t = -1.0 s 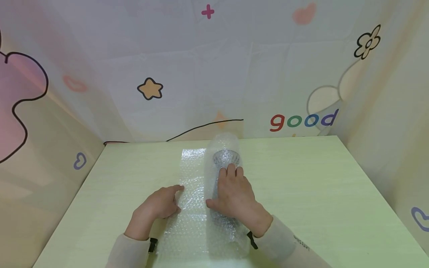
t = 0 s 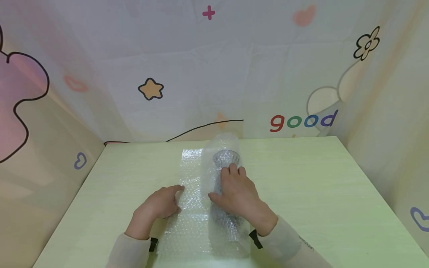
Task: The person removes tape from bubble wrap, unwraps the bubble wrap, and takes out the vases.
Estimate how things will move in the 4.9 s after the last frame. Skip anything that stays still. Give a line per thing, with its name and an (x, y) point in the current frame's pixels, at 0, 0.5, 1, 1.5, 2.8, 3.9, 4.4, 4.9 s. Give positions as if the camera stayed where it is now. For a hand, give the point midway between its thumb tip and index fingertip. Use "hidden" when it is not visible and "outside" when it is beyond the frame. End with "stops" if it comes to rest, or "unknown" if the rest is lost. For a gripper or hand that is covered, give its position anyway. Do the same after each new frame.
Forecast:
right hand: (220, 184) (220, 185) (220, 183) (222, 181) (226, 178) (234, 173) (239, 171) (241, 170)

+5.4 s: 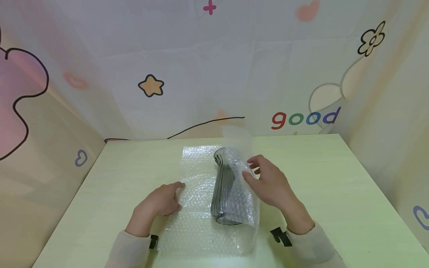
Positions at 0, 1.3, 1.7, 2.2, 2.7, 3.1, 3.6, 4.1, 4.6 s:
clear bubble wrap sheet: (213, 196) (219, 196) (220, 195) (221, 195) (222, 195) (223, 195) stops
right hand: (246, 165) (263, 161) (262, 159) (260, 164) (263, 165) (265, 166) (263, 167) (263, 170) (265, 171)

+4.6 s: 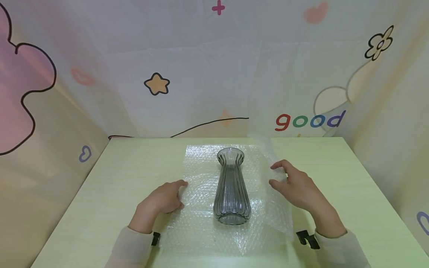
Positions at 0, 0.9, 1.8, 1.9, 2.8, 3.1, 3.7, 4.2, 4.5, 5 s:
clear bubble wrap sheet: (228, 196) (230, 197) (231, 197) (232, 197) (234, 197) (234, 197) (235, 197) (236, 198) (238, 198) (240, 198)
right hand: (269, 172) (273, 174) (276, 175) (277, 174) (282, 176) (284, 177) (286, 180) (289, 181) (291, 182) (294, 183)

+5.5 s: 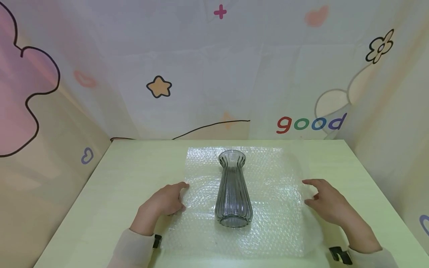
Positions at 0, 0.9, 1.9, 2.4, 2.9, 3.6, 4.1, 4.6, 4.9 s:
right hand: (300, 187) (304, 191) (309, 194) stops

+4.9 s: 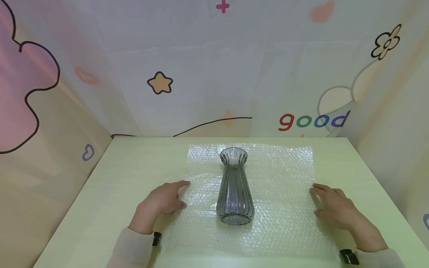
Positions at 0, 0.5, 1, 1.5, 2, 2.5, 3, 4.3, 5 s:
left hand: (192, 190) (188, 190) (187, 184) (197, 176) (207, 176) (214, 176) (221, 178) (230, 180) (232, 181)
right hand: (308, 195) (309, 193) (307, 188) (293, 181) (278, 180) (267, 181) (257, 183) (243, 182) (243, 182)

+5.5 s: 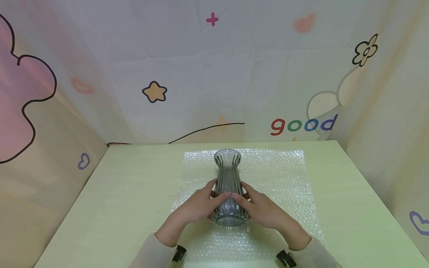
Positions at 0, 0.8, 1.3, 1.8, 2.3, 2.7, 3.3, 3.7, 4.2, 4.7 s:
gray ribbed glass vase: (229, 188) (221, 181) (215, 177) (208, 173) (199, 170) (194, 167) (186, 161) (182, 159) (179, 158) (176, 156)
left hand: (226, 182) (218, 178) (214, 173) (209, 170) (204, 168) (199, 166) (192, 162) (188, 160) (185, 158) (182, 156)
right hand: (237, 183) (229, 181) (223, 180) (218, 177) (211, 176) (206, 174) (201, 167) (198, 165) stops

